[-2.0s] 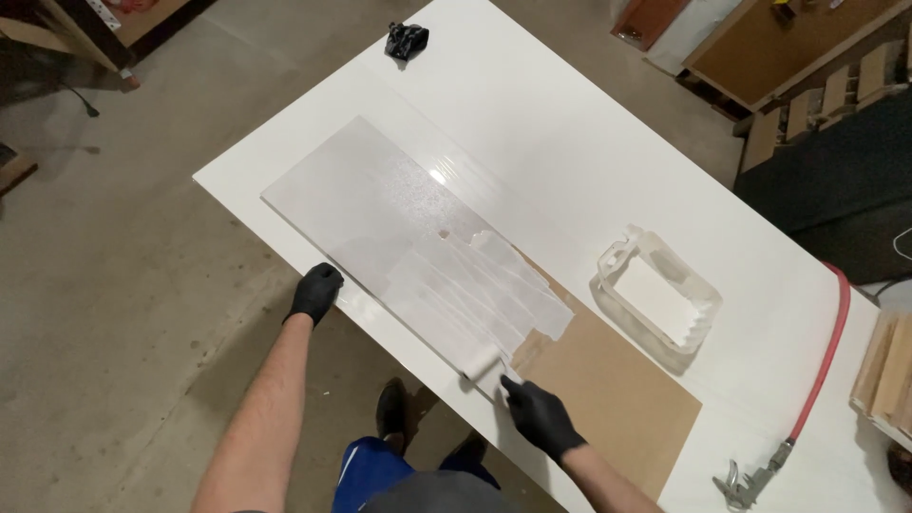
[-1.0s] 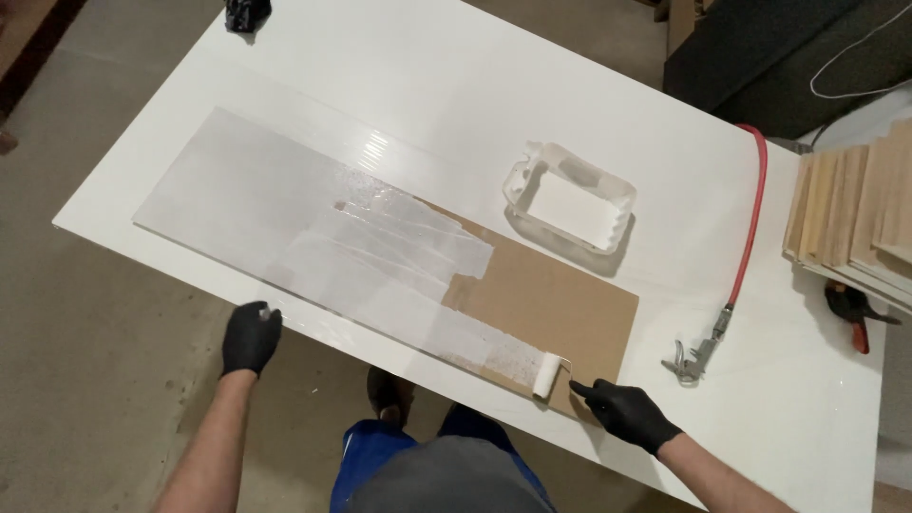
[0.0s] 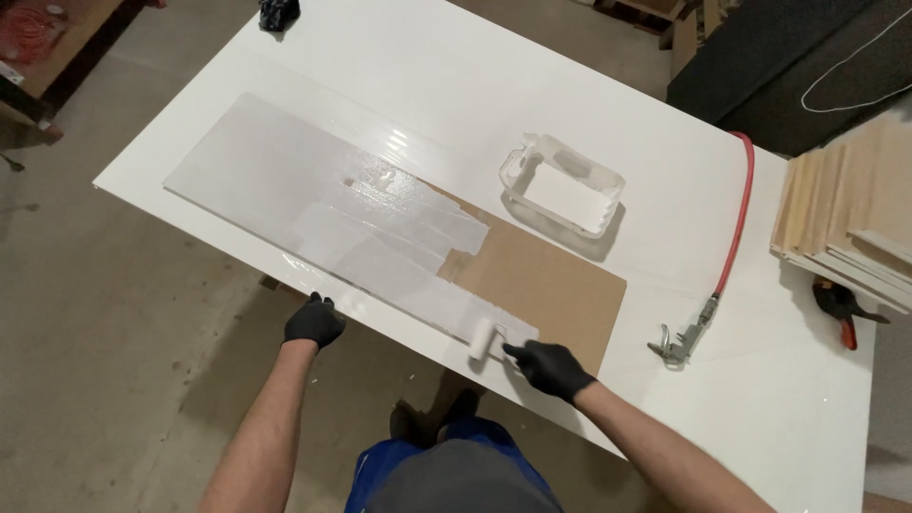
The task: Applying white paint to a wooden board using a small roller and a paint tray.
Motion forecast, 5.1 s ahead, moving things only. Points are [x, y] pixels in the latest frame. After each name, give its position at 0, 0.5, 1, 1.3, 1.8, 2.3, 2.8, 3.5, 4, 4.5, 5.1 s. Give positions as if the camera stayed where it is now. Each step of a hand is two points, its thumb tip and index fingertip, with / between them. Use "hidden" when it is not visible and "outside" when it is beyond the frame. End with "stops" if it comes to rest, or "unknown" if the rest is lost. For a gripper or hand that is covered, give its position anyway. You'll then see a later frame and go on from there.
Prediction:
small white paint roller: [484, 341] [516, 357] [493, 335] [583, 390] [587, 390] [589, 397] [613, 388] [577, 391] [585, 357] [602, 303] [606, 314]
left hand: [341, 320]/[326, 298] [341, 317]/[332, 297] [334, 319]/[326, 298] [326, 318]/[321, 297] [323, 310]/[311, 313] [325, 311]/[308, 306] [323, 320]/[313, 303] [315, 320]/[312, 307] stops
right hand: [519, 361]/[504, 345] [555, 376]/[540, 363] [532, 362]/[516, 347] [622, 412]/[605, 401] [627, 408]/[603, 394] [638, 415]/[612, 399] [632, 443]/[629, 413] [561, 431]/[575, 406] [568, 393]/[582, 369] [592, 328]/[585, 334] [593, 347]/[596, 335]

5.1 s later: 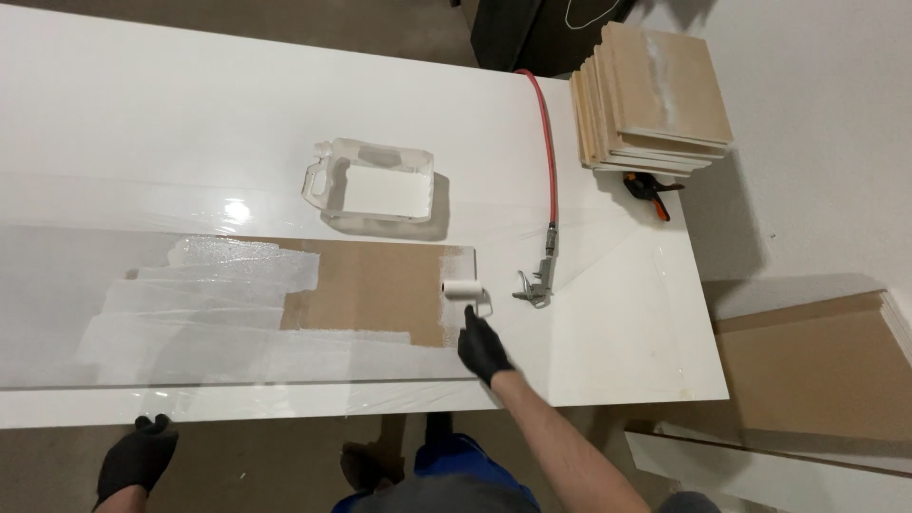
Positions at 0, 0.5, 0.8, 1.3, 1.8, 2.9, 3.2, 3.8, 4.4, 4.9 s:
small white paint roller: [463, 291] [464, 300] [458, 324] [413, 319] [169, 290] [94, 319] [134, 330] [192, 344] [204, 364] [158, 377]
left hand: [175, 433]/[167, 418] [173, 434]/[165, 418] [181, 428]/[171, 414] [183, 427]/[162, 411] [204, 426]/[191, 406] [160, 411]/[130, 402] [145, 421]/[124, 406] [160, 408]/[143, 398] [146, 407]/[134, 400] [154, 417]/[136, 396]
right hand: [463, 327]/[464, 312] [466, 331]/[465, 335] [477, 361]/[467, 338] [456, 340]/[438, 331] [207, 293]/[194, 284] [141, 319]/[126, 315] [179, 330]/[161, 324] [236, 350]/[216, 338] [248, 370]/[230, 357] [201, 378]/[183, 369]

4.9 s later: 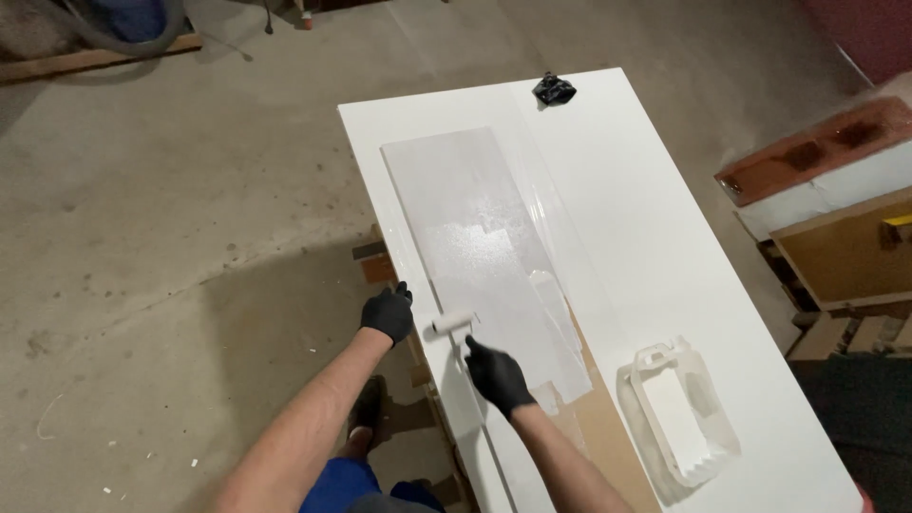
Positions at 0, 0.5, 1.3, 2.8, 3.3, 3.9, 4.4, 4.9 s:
small white paint roller: [456, 322] [409, 209] [508, 412] [502, 428] [397, 170] [456, 305] [518, 433] [424, 150]
left hand: [401, 313]/[409, 290] [415, 302]/[406, 283] [388, 317]/[402, 290] [399, 302]/[400, 290] [399, 321]/[406, 299] [397, 308]/[407, 295] [400, 298]/[402, 285] [395, 324]/[405, 299]
right hand: [470, 357]/[467, 335] [420, 239]/[419, 227] [527, 461]/[522, 430] [497, 460]/[509, 445] [405, 204]/[405, 185] [476, 341]/[471, 318] [528, 480]/[527, 453] [431, 180]/[431, 170]

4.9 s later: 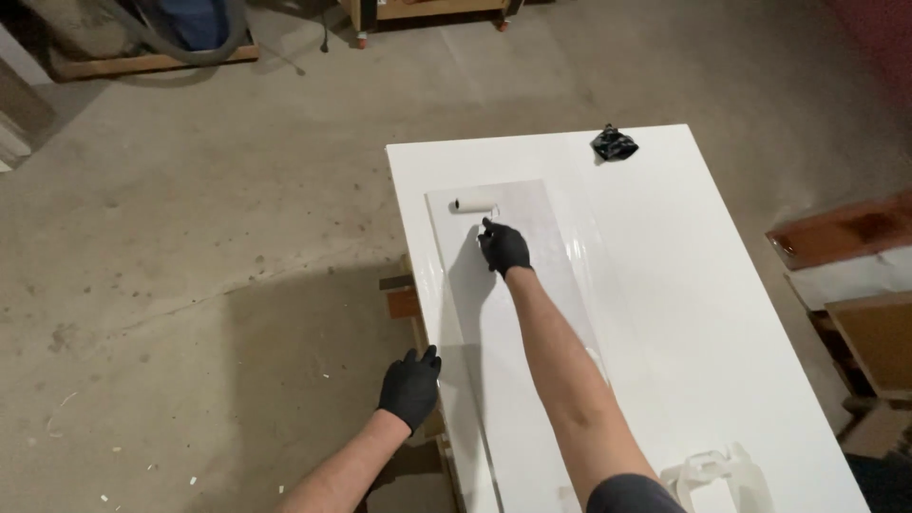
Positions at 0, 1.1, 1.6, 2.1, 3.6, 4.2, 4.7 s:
small white paint roller: [477, 205] outside [501, 215] [527, 313] [652, 494] outside outside
left hand: [422, 382]/[435, 356] [423, 368]/[432, 351] [418, 383]/[432, 359] [419, 373]/[430, 360] [465, 424]/[472, 415] [584, 411]/[575, 407] [586, 412]/[580, 407]
right hand: [481, 238]/[481, 225] outside [506, 247]/[504, 235] [541, 353]/[537, 330] outside outside outside

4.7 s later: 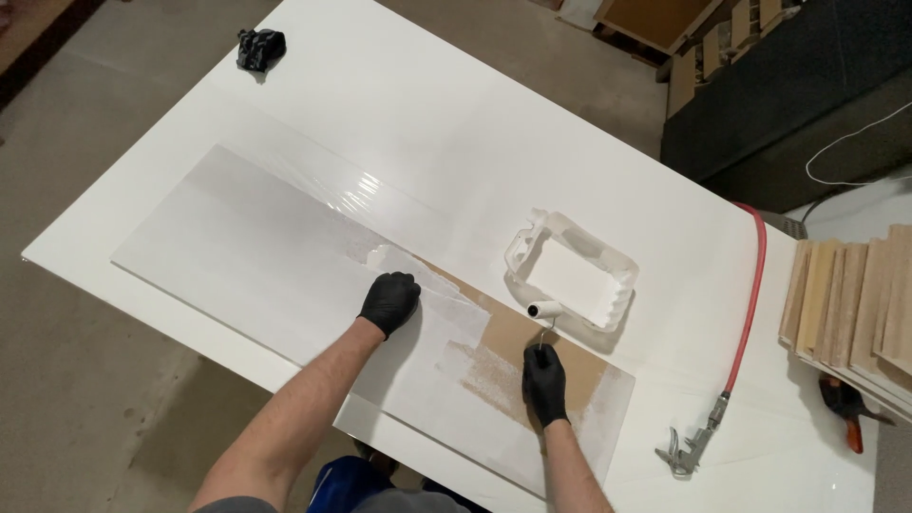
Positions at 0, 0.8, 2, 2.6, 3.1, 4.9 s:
small white paint roller: [546, 312] [546, 310] [541, 310] [541, 312] [539, 312] [378, 277]
left hand: [418, 294]/[410, 296] [420, 286]/[418, 285] [416, 292]/[409, 294] [401, 340]/[412, 332] [400, 379]/[422, 372] unknown
right hand: [525, 351]/[528, 357] [523, 350]/[527, 355] [520, 348]/[524, 353] [525, 351]/[526, 361] [524, 353]/[526, 363] [406, 294]/[402, 283]

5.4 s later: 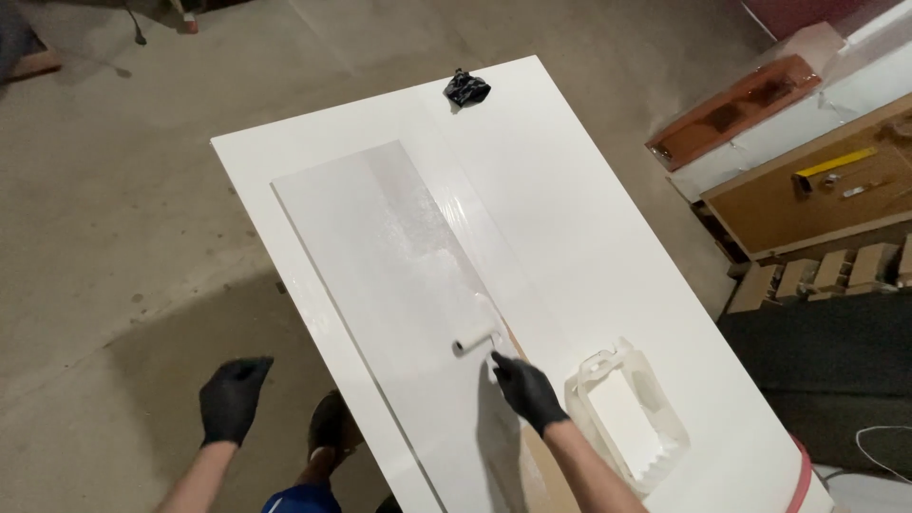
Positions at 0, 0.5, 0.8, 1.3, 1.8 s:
small white paint roller: [476, 339] [452, 295] [405, 202] [468, 328] [369, 153]
left hand: [254, 374]/[270, 361] [292, 264]/[299, 278] [299, 264]/[304, 282] [300, 259]/[304, 277] [305, 262]/[309, 283]
right hand: [500, 369]/[493, 352] [470, 332]/[467, 311] [425, 228]/[422, 220] [485, 361]/[482, 340] [385, 183]/[384, 175]

